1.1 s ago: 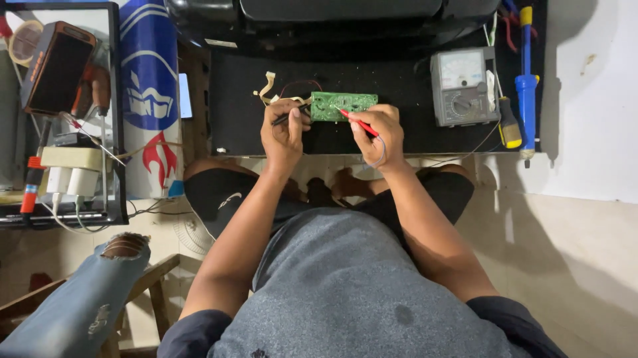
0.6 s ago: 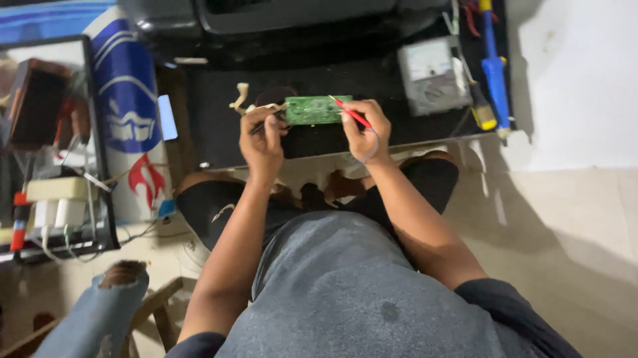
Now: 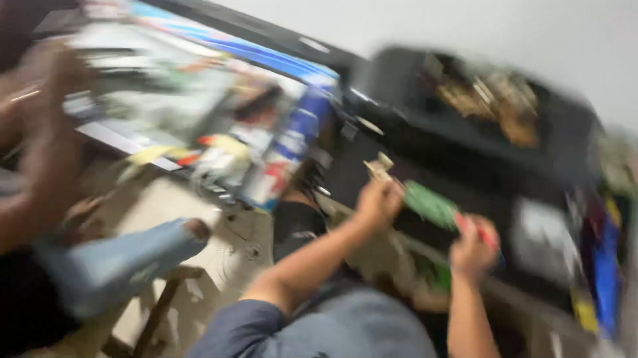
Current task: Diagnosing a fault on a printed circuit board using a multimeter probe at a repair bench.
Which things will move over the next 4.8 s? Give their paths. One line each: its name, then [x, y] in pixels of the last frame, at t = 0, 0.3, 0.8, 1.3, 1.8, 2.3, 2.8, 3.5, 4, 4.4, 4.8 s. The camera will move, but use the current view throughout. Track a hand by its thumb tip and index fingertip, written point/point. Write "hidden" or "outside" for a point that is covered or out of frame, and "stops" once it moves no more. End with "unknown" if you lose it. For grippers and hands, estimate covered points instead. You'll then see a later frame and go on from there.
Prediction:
red multimeter probe: [478, 232] [472, 223] [472, 222] [469, 230] [470, 222] stops
left hand: [401, 191]/[396, 189] [398, 184]/[396, 182] [398, 184]/[396, 183] [389, 183]/[391, 184] [397, 183]/[400, 179] [385, 184]/[392, 179] [389, 186]/[395, 180] [393, 189]/[399, 185] [396, 193]/[400, 182] [391, 184]/[397, 174] [403, 188]/[400, 174]
right hand: [467, 223]/[466, 219] [467, 215]/[465, 215] [466, 211]/[465, 211] [471, 225]/[470, 222] [452, 216]/[464, 209] [454, 212]/[457, 210] [451, 213]/[460, 205] [455, 213]/[461, 210] [451, 215]/[467, 212] [449, 216]/[466, 211] [444, 218]/[460, 213]

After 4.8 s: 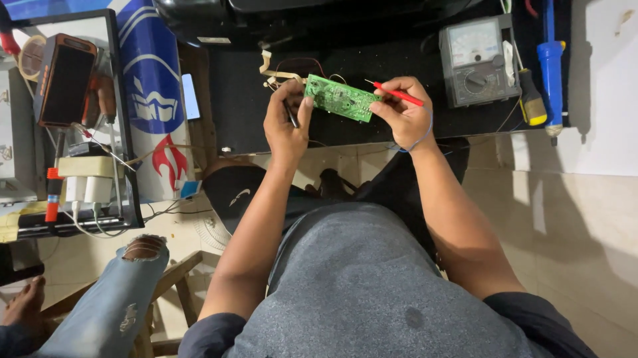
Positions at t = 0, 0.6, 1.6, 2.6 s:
red multimeter probe: [400, 94] [393, 103] [389, 111] [406, 107]
black multimeter probe: [291, 114] [297, 119] [288, 128] hidden
left hand: [307, 99]/[292, 83] [321, 105]/[297, 85] [308, 105]/[297, 97] [318, 117]/[329, 81]
right hand: [371, 104]/[386, 86] [367, 110]/[379, 98] [366, 100]/[373, 102] [379, 104]/[392, 99]

